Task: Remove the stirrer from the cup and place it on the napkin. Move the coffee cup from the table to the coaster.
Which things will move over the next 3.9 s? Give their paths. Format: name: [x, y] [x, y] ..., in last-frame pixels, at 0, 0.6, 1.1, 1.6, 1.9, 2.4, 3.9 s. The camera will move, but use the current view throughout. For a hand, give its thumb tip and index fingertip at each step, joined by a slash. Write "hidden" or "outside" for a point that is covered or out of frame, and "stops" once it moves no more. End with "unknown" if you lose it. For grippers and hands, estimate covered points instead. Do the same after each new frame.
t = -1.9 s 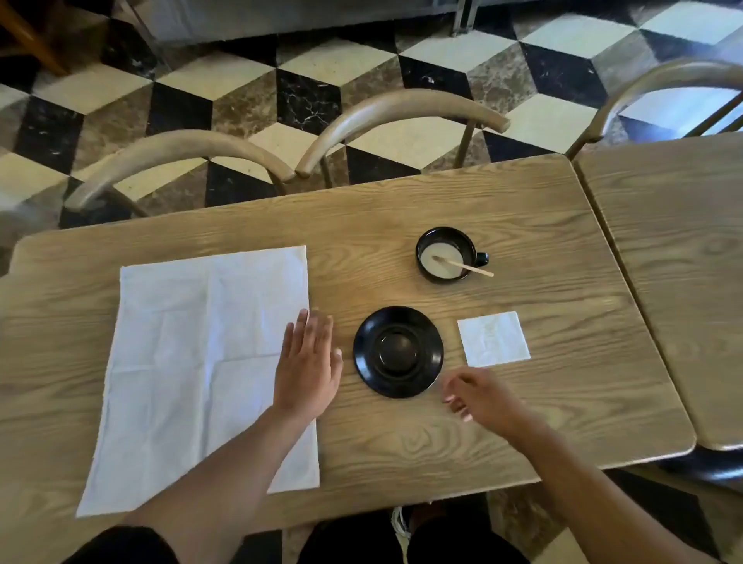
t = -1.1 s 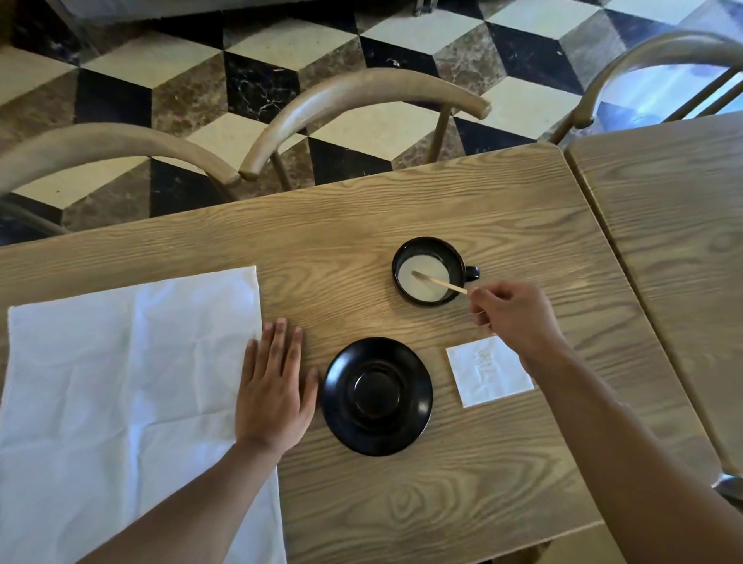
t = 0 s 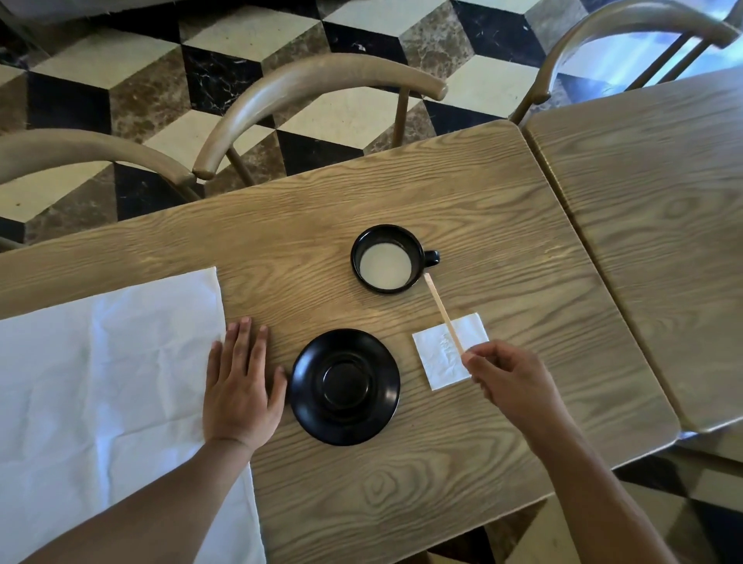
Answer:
wooden stirrer: [446, 316] [469, 382] [468, 383] [473, 402] stops
black coffee cup: [388, 258] [388, 258] [388, 258] [388, 258] [388, 258] [388, 260] [340, 374]
right hand: [466, 362]/[465, 367] [490, 417]/[489, 427] [487, 421]/[493, 436] [475, 340]/[464, 344] [455, 248]/[440, 239] [430, 259]/[428, 272] [390, 361]/[393, 379]

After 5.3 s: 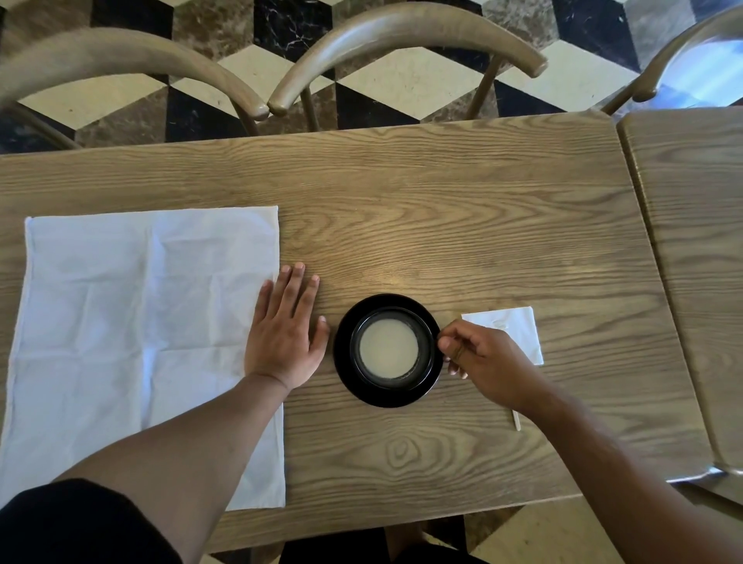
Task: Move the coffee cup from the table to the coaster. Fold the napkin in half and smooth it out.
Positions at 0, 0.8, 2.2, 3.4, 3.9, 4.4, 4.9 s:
white cloth napkin: [145, 352] [145, 352] [145, 352] [145, 352] [145, 352] [164, 351] [155, 347]
left hand: [318, 314]/[308, 276] [320, 316]/[308, 278] outside [66, 406]/[88, 391] [113, 319]/[107, 277] [105, 278]/[96, 237] [87, 284]/[75, 242]
right hand: [442, 340]/[439, 352] [453, 340]/[437, 333] outside/[374, 551] [228, 388]/[235, 391] [152, 313]/[167, 274] [206, 270]/[227, 228] [184, 268]/[212, 228]

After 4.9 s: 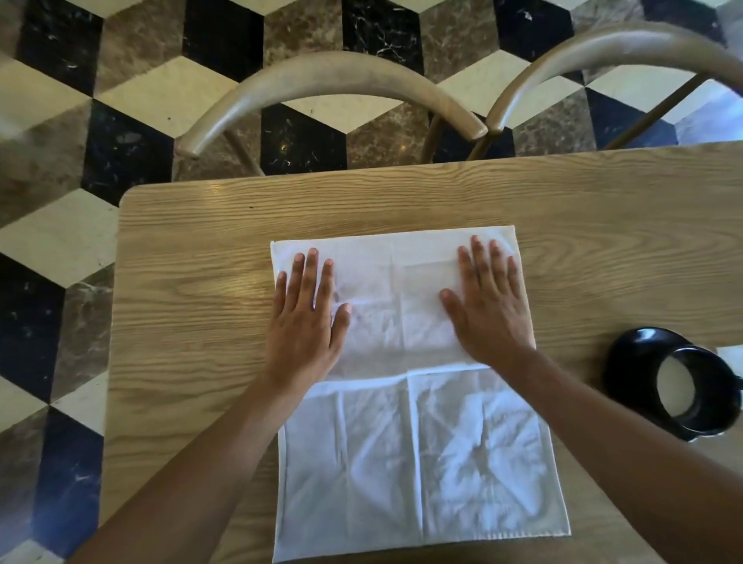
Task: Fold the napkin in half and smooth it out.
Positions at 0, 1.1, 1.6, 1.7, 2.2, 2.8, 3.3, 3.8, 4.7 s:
white cloth napkin: [407, 376] [402, 380] [401, 377] [400, 379] [399, 381] [402, 388] [402, 383] [406, 370] [402, 405]
left hand: [345, 311]/[329, 269] [351, 430]/[339, 378] [365, 472]/[343, 415] [358, 486]/[335, 427] [354, 481]/[331, 427] [299, 286]/[283, 247] [274, 270]/[271, 254] [253, 237]/[255, 246] [252, 485]/[255, 481]
right hand: [438, 296]/[456, 255] [425, 413]/[439, 365] [403, 465]/[418, 409] [406, 475]/[419, 420] [487, 455]/[503, 404] [502, 263]/[513, 219] [501, 242]/[495, 226] [532, 210]/[525, 219] [560, 449]/[552, 443]

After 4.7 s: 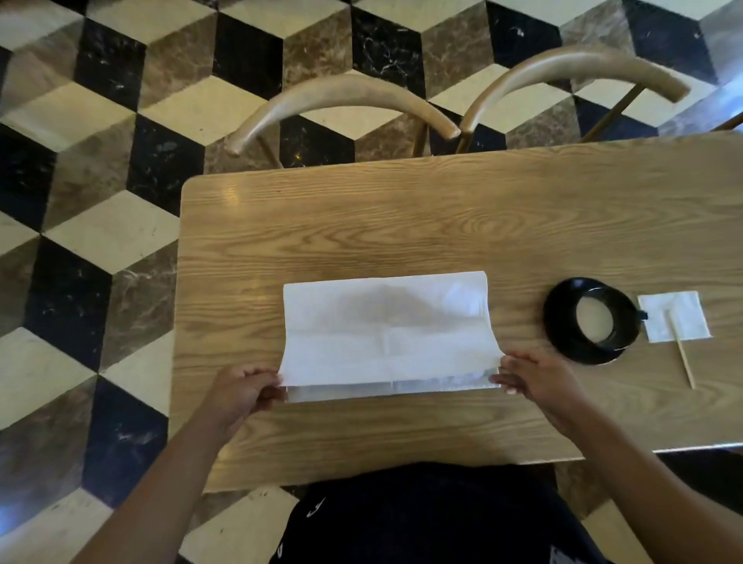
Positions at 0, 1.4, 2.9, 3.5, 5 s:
white cloth napkin: [389, 334] [390, 339] [382, 346] stops
left hand: [280, 381]/[281, 379] [294, 395]/[288, 399] [336, 346]/[317, 308] [340, 346]/[318, 307] [327, 337]/[297, 305]
right hand: [504, 362]/[500, 360] [497, 384]/[495, 392] [409, 321]/[425, 286] [362, 357]/[369, 319] [410, 317]/[422, 285]

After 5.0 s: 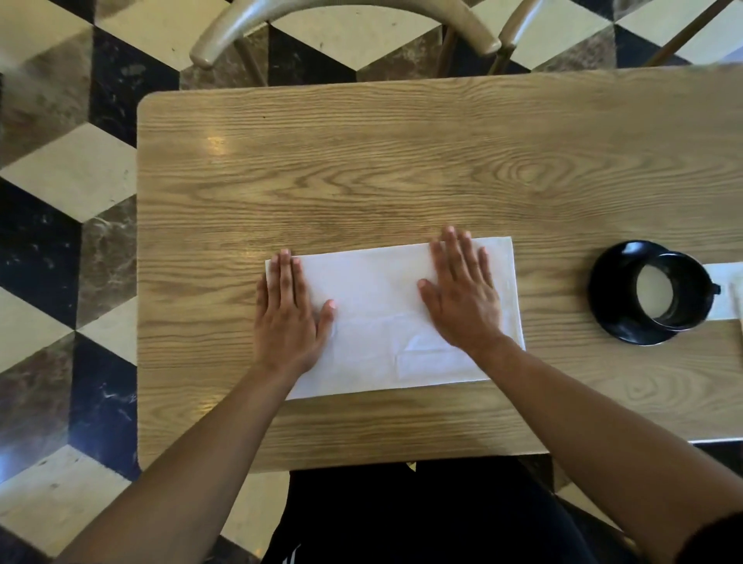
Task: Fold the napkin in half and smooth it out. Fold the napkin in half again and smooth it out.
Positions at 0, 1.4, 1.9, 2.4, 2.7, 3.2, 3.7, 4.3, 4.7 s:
white cloth napkin: [391, 316] [397, 322] [426, 293] [444, 136] outside [413, 270] [407, 361] [399, 315] [396, 310]
left hand: [327, 303]/[290, 264] [485, 344]/[463, 303] [408, 330]/[401, 324] [335, 17]/[322, 28] outside [352, 352]/[352, 347] [332, 421]/[322, 445] [328, 276]/[325, 281] [325, 261]/[322, 270]
right hand: [427, 282]/[443, 243] [488, 275]/[483, 272] [517, 209]/[518, 191] [603, 8]/outside outside [537, 318]/[531, 313] [493, 397]/[508, 407] [459, 265]/[459, 271] [449, 251]/[451, 256]

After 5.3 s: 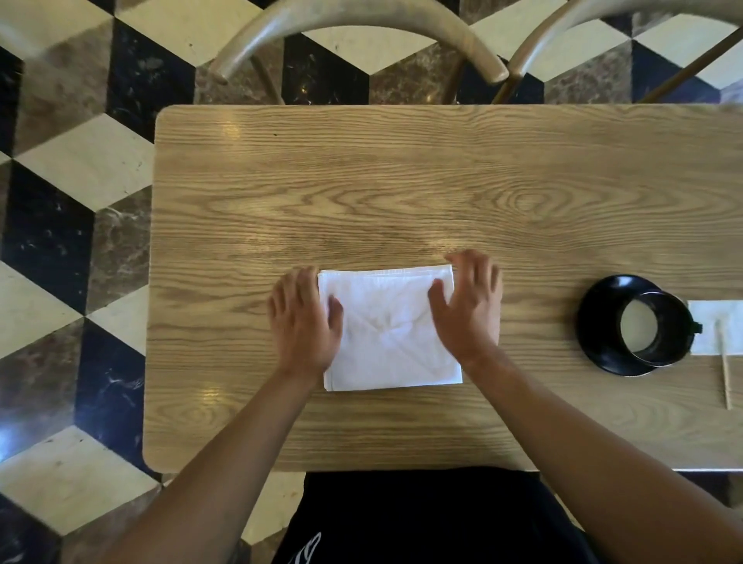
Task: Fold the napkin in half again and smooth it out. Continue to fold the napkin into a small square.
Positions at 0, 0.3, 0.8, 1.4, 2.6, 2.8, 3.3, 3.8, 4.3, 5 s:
left hand: [337, 302]/[320, 274] [362, 318]/[344, 280] [367, 323]/[345, 279] [367, 324]/[345, 281] [365, 362]/[345, 318] [366, 365]/[346, 318] [370, 316]/[349, 274] [356, 350]/[341, 310] [337, 389]/[330, 380] [339, 374]/[334, 361]
right hand: [431, 287]/[441, 264] [379, 321]/[389, 282] [416, 317]/[444, 273] [422, 305]/[447, 263] [379, 347]/[396, 301] [418, 343]/[441, 297] [397, 303]/[417, 259] [438, 341]/[444, 308] [450, 385]/[449, 362] [451, 364]/[449, 347]

